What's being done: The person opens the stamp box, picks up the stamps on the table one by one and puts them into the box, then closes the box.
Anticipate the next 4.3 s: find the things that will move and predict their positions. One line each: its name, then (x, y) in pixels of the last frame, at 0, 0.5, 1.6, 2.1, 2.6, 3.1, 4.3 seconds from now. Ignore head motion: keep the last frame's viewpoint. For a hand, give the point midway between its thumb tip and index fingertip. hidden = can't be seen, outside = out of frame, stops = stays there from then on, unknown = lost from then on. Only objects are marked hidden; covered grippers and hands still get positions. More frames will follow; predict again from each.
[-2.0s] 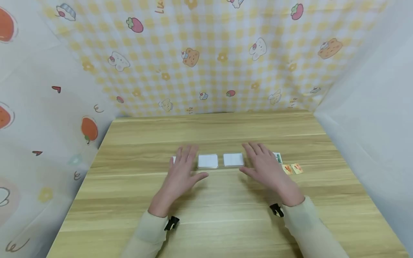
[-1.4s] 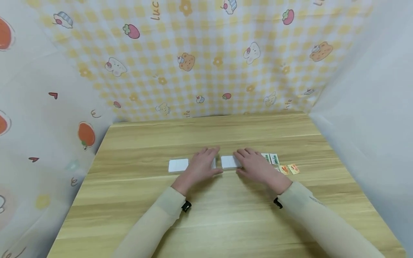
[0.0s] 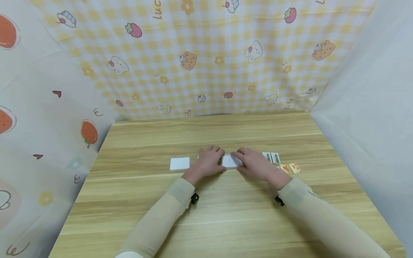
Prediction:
clear plastic box lid: (232, 161) (232, 160) (231, 150) (230, 142) (230, 137) stops
left hand: (223, 162) (223, 161) (223, 149) (222, 141) (222, 135) (223, 138) (215, 132)
right hand: (232, 162) (233, 162) (233, 151) (234, 143) (234, 137) stops

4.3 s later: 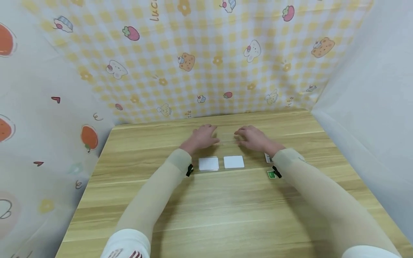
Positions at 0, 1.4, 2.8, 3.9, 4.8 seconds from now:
left hand: (216, 133) (199, 165) (199, 166) stops
right hand: (234, 138) (215, 163) (213, 166) stops

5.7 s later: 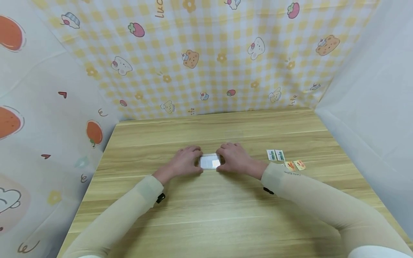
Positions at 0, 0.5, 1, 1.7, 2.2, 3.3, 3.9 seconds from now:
clear plastic box lid: (210, 161) (209, 155) (208, 145) (209, 137) stops
left hand: (200, 163) (200, 156) (199, 146) (200, 136) (201, 137) (198, 134) (187, 140)
right hand: (215, 164) (214, 155) (213, 145) (213, 136) (213, 136) (214, 135) (203, 140)

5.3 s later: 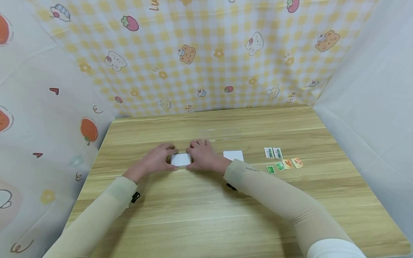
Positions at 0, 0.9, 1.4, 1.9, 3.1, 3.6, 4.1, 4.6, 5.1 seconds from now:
clear plastic box lid: (181, 159) (181, 159) (181, 159) (181, 160) (181, 144) (184, 137) stops
left hand: (175, 160) (175, 161) (175, 161) (174, 162) (172, 144) (175, 138) (176, 139) stops
right hand: (184, 161) (184, 162) (184, 163) (185, 162) (183, 144) (191, 136) (197, 140) (195, 143) (198, 146)

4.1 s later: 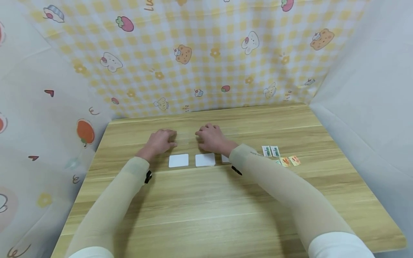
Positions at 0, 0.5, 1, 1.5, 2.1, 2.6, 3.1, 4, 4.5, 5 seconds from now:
left hand: (173, 139) (174, 139) (175, 137) (190, 141) (214, 154) (223, 157) stops
right hand: (195, 140) (192, 143) (196, 145) (216, 147) (248, 148) (263, 151) (263, 151) (262, 151) (260, 151) (256, 148)

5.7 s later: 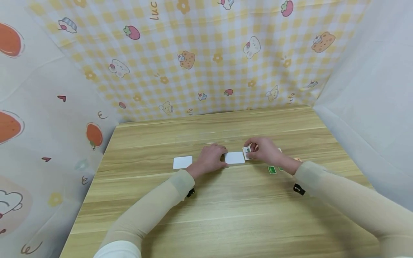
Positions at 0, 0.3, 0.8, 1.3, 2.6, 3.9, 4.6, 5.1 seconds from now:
white stamp with green picture: (248, 153) (242, 153) (240, 154) (240, 155) stops
right hand: (244, 153) (238, 154) (235, 155) (234, 156) (236, 151) (269, 146) (275, 151) (275, 153)

